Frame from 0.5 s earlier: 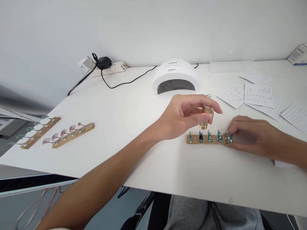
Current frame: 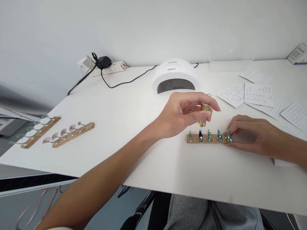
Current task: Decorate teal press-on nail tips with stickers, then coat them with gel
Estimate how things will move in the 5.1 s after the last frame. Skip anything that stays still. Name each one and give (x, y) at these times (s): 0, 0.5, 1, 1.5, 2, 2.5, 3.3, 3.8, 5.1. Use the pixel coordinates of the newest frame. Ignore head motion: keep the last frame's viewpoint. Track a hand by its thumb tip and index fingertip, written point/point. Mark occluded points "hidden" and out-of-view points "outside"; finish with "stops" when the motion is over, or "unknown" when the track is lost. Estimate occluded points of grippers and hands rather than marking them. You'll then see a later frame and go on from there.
gold gel polish brush cap: (204, 116) (203, 114) (202, 112) (189, 83) (197, 87) (202, 89) (213, 94) (204, 81) (189, 117)
left hand: (216, 115)/(221, 114) (216, 113)/(219, 112) (214, 111)/(217, 109) (198, 76)/(199, 71) (204, 84)/(205, 78) (209, 87)/(213, 82) (220, 93)/(222, 88) (210, 76)/(212, 70) (202, 113)/(197, 113)

